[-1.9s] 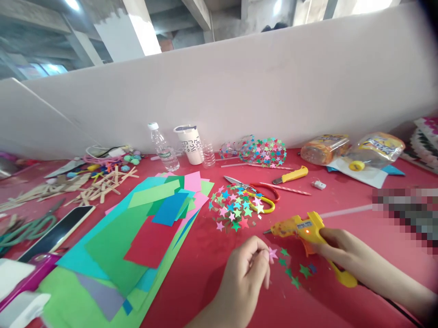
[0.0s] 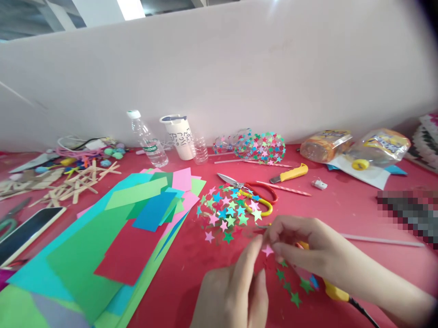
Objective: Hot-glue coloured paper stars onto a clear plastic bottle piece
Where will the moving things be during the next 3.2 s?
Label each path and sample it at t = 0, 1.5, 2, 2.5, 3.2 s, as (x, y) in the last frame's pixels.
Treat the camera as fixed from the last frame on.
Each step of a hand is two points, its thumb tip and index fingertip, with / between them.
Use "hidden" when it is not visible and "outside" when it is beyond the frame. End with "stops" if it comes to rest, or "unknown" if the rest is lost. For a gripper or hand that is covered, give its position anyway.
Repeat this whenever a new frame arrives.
star-covered clear plastic bottle piece: (228, 213) (231, 215) (235, 213) (240, 212) (247, 197)
pink paper star: (268, 250) (251, 247) (251, 245) (256, 249) (264, 235)
left hand: (254, 273)/(258, 236) (241, 252)/(245, 237) unknown
right hand: (274, 244)/(277, 252) (264, 248)/(260, 257) (263, 246)/(264, 258) (270, 246)/(259, 253) (274, 234)/(273, 237)

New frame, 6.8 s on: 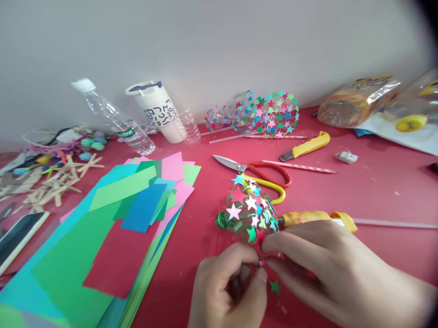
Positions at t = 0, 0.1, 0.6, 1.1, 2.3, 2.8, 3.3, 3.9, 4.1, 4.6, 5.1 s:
star-covered clear plastic bottle piece: (249, 211) (251, 211) (247, 210) (243, 210) (234, 211) (231, 211) (230, 207) (234, 229) (238, 222) stops
pink paper star: (261, 263) (260, 259) (251, 246) (242, 238) (231, 233) (227, 232) hidden hidden hidden hidden hidden
left hand: (258, 268)/(264, 281) (259, 266)/(263, 276) (252, 258)/(257, 254) (241, 254)/(245, 247) (230, 244)/(235, 247) (202, 220)/(199, 199) (223, 220)/(201, 189) (194, 209)/(199, 193) (194, 214)/(197, 192) (173, 250)/(173, 270) unknown
right hand: (276, 256)/(267, 262) (285, 266)/(270, 266) (286, 281)/(258, 256) (282, 277)/(250, 246) (282, 249)/(263, 244) (284, 215)/(263, 204) (270, 211)/(253, 178) (257, 202)/(232, 174) (255, 192)/(232, 168) (367, 200)/(344, 179) (386, 240)/(357, 213)

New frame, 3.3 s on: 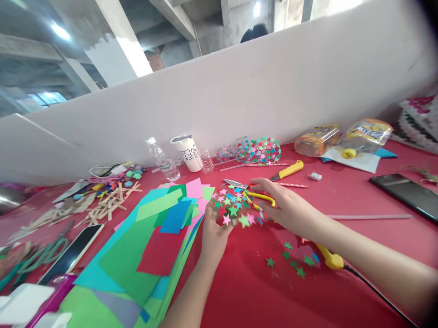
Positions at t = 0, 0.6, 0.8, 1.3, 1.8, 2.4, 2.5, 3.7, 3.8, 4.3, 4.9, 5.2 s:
yellow hot glue gun: (316, 242) (316, 242) (316, 242) (316, 242) (316, 242) (316, 242) (316, 242) (316, 242) (316, 242) (316, 242) (307, 206) (343, 229)
green paper star: (286, 255) (286, 255) (286, 255) (286, 255) (286, 255) (286, 255) (286, 255) (290, 254) (287, 254) (290, 262) (249, 237) (262, 247)
left hand: (234, 217)/(219, 198) (217, 207)/(218, 200) (219, 206)/(218, 198) (213, 214)/(213, 225) (279, 253)/(279, 279) (265, 260)/(272, 255) (282, 273)/(278, 289) (290, 250)/(295, 270) (289, 253)/(294, 268) (286, 263)/(285, 279) (246, 242)/(251, 254) (257, 250)/(259, 266)
right hand: (259, 202)/(249, 186) (251, 197)/(238, 183) (249, 191)/(237, 180) (304, 192)/(296, 184) (317, 213)/(304, 201) (304, 247)/(291, 245) (300, 256)/(292, 259) (298, 258)/(291, 262) (298, 257)/(292, 259) (303, 236)/(322, 248) (313, 217)/(313, 222) (327, 248)/(320, 250)

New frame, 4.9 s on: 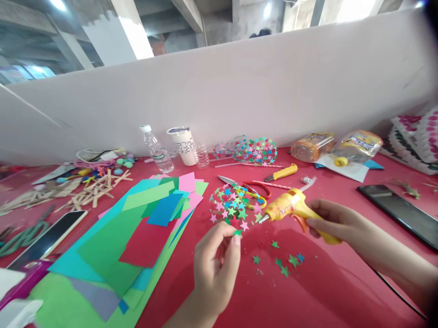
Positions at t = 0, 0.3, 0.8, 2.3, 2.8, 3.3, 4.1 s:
yellow hot glue gun: (298, 207) (332, 230) hidden (325, 262) (326, 268) (319, 211) (289, 227)
green paper star: (238, 233) (250, 244) (247, 239) (247, 239) (258, 243) (269, 248) (269, 251)
left hand: (234, 238)/(238, 250) (245, 247)/(245, 263) (245, 242)/(250, 256) (245, 241)/(252, 256) (245, 260)/(257, 250) (265, 247)/(269, 262) (263, 254)/(267, 266)
right hand: (302, 219)/(301, 224) (312, 249)/(305, 251) unknown

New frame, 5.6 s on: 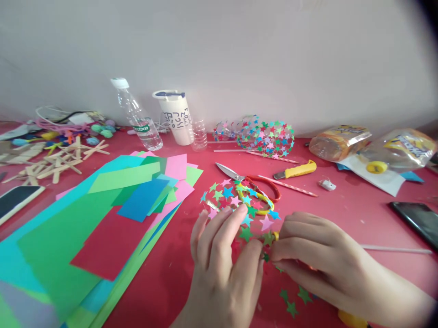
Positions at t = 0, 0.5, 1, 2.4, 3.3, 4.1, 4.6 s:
green paper star: (266, 257) (264, 258) hidden (255, 250) (248, 246) (244, 243) (254, 240)
left hand: (248, 249)/(259, 242) (248, 248)/(259, 251) (256, 254)/(261, 251) (241, 250)/(254, 255) (236, 247)/(246, 251) (232, 247)/(250, 237) (184, 202)/(188, 183)
right hand: (282, 259)/(273, 266) (277, 260)/(266, 261) (276, 259)/(267, 260) (292, 215)/(285, 211) (280, 217)/(267, 206) (276, 224)/(259, 205) (273, 222)/(263, 195)

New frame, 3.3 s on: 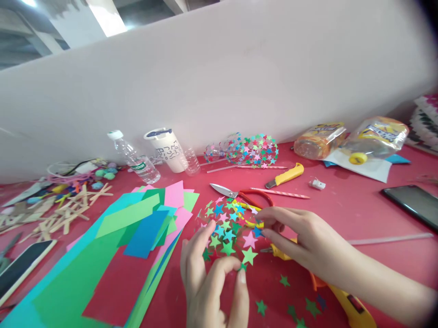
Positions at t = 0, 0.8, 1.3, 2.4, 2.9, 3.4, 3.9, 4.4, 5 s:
yellow hot glue gun: (311, 262) (311, 262) (311, 262) (311, 262) (318, 269) (311, 266) (311, 266) (311, 266) (313, 260)
green paper star: (243, 266) (239, 264) (248, 259) hidden hidden hidden hidden hidden hidden
blue paper star: (321, 302) (321, 302) (321, 302) (321, 302) (321, 302) (312, 306) (301, 312) (284, 318) (263, 299)
left hand: (232, 269)/(241, 272) (229, 270)/(242, 257) (180, 233)/(184, 213) (221, 322)/outside (210, 310)/outside outside (285, 323)/(291, 325) (278, 309)/outside (260, 299)/(259, 316)
right hand: (268, 230)/(256, 221) (266, 238)/(247, 222) (262, 237)/(251, 212) (308, 236)/(303, 218) (303, 268)/(296, 268) (327, 304)/(334, 321) (314, 314)/(308, 327) outside (310, 258)/(344, 277)

